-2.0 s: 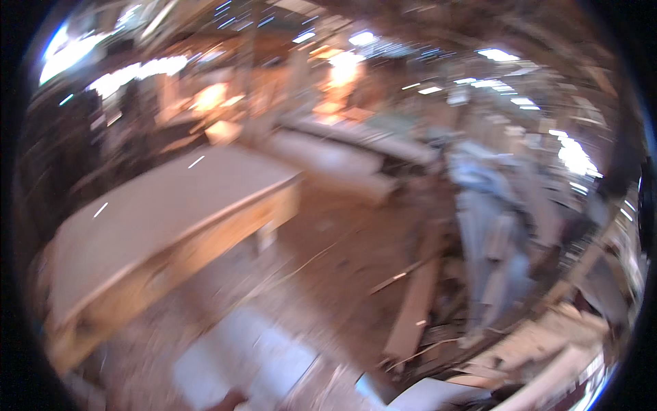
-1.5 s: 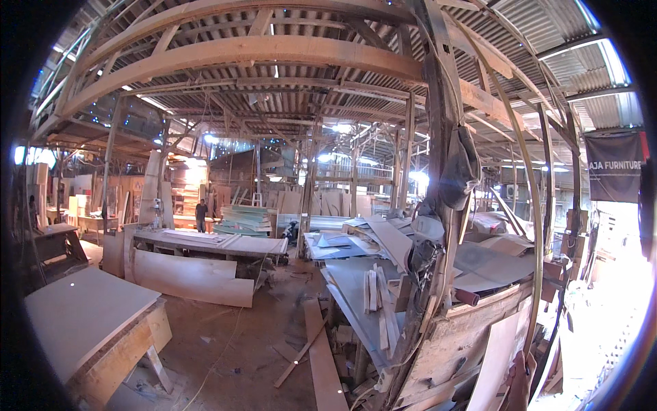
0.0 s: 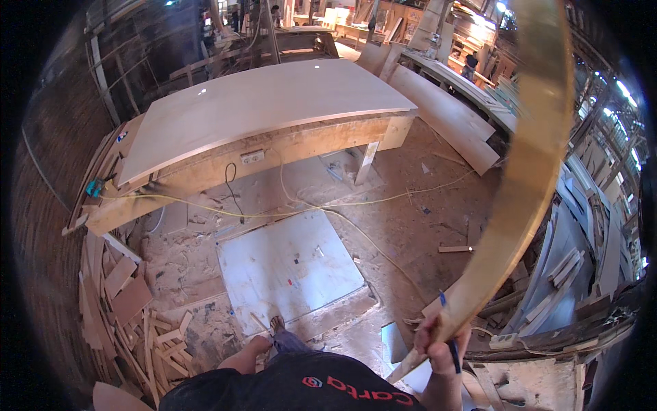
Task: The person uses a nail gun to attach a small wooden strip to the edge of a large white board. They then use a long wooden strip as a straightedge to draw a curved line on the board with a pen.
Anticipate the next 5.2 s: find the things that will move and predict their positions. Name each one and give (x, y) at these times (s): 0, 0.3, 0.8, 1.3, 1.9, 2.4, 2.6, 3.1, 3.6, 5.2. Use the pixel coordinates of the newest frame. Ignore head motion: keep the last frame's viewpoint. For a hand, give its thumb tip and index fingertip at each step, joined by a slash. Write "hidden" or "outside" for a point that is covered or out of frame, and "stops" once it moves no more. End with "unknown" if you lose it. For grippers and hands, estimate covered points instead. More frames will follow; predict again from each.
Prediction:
long gold straightedge strip: (510, 231) (357, 149) (277, 99) (260, 70) (270, 42) (304, 47) (306, 63) (250, 104) (247, 123) (228, 123)
blue pen: (450, 334) (367, 279) (298, 171) (296, 102) (286, 102) (305, 108) (313, 112) (331, 114) (297, 118) (323, 117)
left hand: (271, 351)/(264, 349) (252, 312)/(248, 315) (242, 269)/(241, 274) (234, 244)/(234, 250) (156, 116)/(172, 107) (175, 116)/(186, 120) (199, 136)/(203, 137) (237, 139)/(242, 143) (244, 122)/(236, 129) (222, 150)/(211, 148)
right hand: (432, 350)/(427, 332) (331, 269)/(346, 259) (270, 165)/(285, 168) (274, 105)/(281, 109) (273, 107)/(284, 104) (300, 113)/(305, 107) (310, 118)/(312, 113) (331, 123)/(327, 115) (294, 125)/(293, 121) (317, 123)/(319, 123)

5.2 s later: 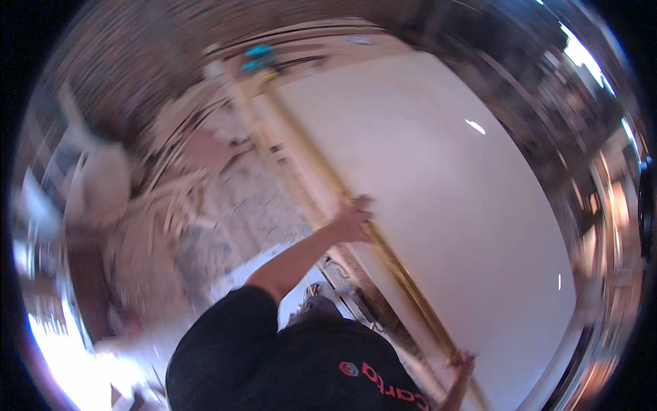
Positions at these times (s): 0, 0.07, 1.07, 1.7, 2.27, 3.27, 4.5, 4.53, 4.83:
long gold straightedge strip: (395, 265) (395, 271) (459, 359) (465, 372) (477, 394) stops
blue pen: (464, 359) (457, 365) outside outside outside outside outside outside outside
left hand: (369, 244)/(371, 219) (368, 243)/(371, 220) (441, 356)/(456, 332) (450, 377)/(464, 358) (469, 400)/(483, 387) (475, 409)/(484, 400) (484, 409)/(486, 403) (484, 409)/(485, 403) (488, 405)/(486, 402)
right hand: (455, 353)/(456, 354) (447, 356)/(452, 357) outside outside outside outside outside outside outside

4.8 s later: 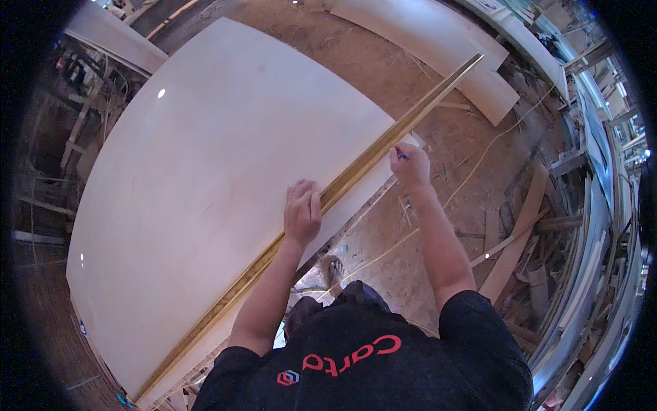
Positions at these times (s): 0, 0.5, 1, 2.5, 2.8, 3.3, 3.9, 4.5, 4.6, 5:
long gold straightedge strip: (275, 249) (266, 258) (179, 357) (162, 359) (162, 359) (158, 374) (159, 374) (166, 367) (168, 366) (179, 351)
blue pen: (400, 154) (362, 202) (307, 264) (161, 354) (157, 353) (162, 355) (165, 353) (169, 355) (169, 365) (176, 375)
left hand: (315, 195)/(316, 191) (315, 195)/(315, 186) (203, 338)/(192, 333) outside (177, 410)/(174, 409) (155, 391)/(145, 388) (153, 386)/(144, 379) (153, 386)/(148, 382) (151, 388)/(146, 384) (150, 384)/(141, 377)
right hand: (392, 151)/(394, 149) (352, 202)/(352, 202) (293, 264)/(298, 262) (172, 361)/(158, 354) (171, 362)/(159, 355) (169, 360)/(163, 356) (172, 357)/(164, 353) (178, 366)/(170, 357) (175, 373)/(164, 362) (179, 381)/(170, 371)

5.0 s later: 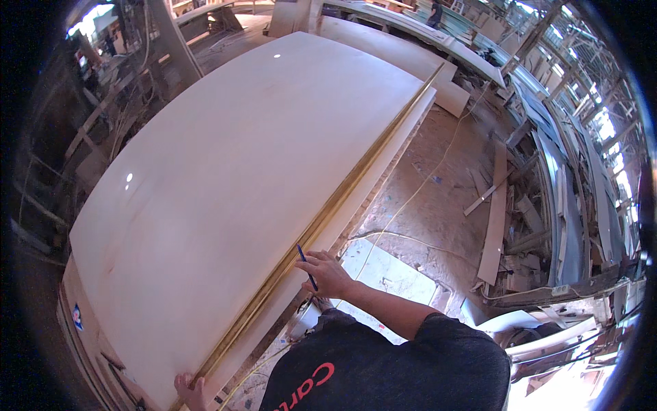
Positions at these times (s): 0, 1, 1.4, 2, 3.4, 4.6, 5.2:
long gold straightedge strip: (293, 257) (287, 276) (273, 271) (261, 281) (267, 290) (295, 256) (311, 232)
blue pen: (307, 267) (335, 234) (265, 344) (191, 404) (281, 301) (314, 251) (382, 158)
left hand: (199, 380)/(180, 371) (201, 380)/(188, 377) (208, 368)/(182, 360) (197, 360)/(186, 355) (205, 375)/(173, 355) (312, 298)/(267, 273) (310, 300)/(264, 277)
right hand: (307, 284)/(299, 263) (321, 238)/(317, 236) (265, 348)/(261, 347) (194, 407)/(189, 404) (279, 303)/(279, 298) (314, 253)/(311, 250) (377, 158)/(377, 160)

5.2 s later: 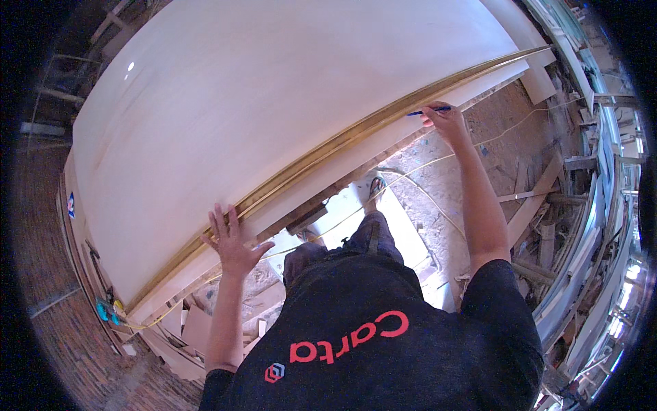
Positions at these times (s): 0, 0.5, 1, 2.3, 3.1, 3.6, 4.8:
long gold straightedge strip: (308, 161) (380, 117) (398, 105) (437, 86) (474, 115) stops
blue pen: (429, 111) (414, 116) (470, 84) (531, 87) (543, 111) (537, 75) (519, 42)
left hand: (274, 244)/(230, 206) (401, 152)/(366, 109) (407, 152)/(381, 107) (366, 132)/(350, 117) (389, 100)/(375, 94) (483, 207)/(477, 214) (507, 193)/(495, 195)
right hand: (423, 108)/(422, 109) (411, 116)/(410, 115) (466, 84)/(464, 85) (528, 82)/(526, 83) (538, 104)/(537, 107) (531, 74)/(530, 72) (512, 45)/(511, 46)

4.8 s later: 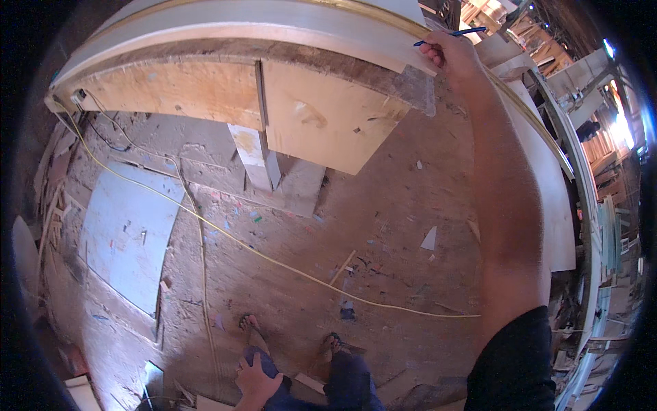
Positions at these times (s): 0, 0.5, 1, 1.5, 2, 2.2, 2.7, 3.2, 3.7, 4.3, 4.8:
blue pen: (452, 35) (452, 36) (457, 43) outside outside outside outside outside outside outside outside
left hand: (279, 377)/(254, 355) (279, 382)/(252, 362) (283, 383)/(255, 364) (228, 388)/(199, 368) (197, 372)/(182, 361) (196, 368)/(181, 357) (198, 366)/(181, 352) (199, 365)/(182, 352) (199, 366)/(185, 356) (201, 366)/(186, 357) (201, 356)/(185, 351)
right hand: (427, 36)/(425, 41) (427, 36)/(425, 39) (431, 46)/(430, 49) outside outside outside outside outside outside outside outside

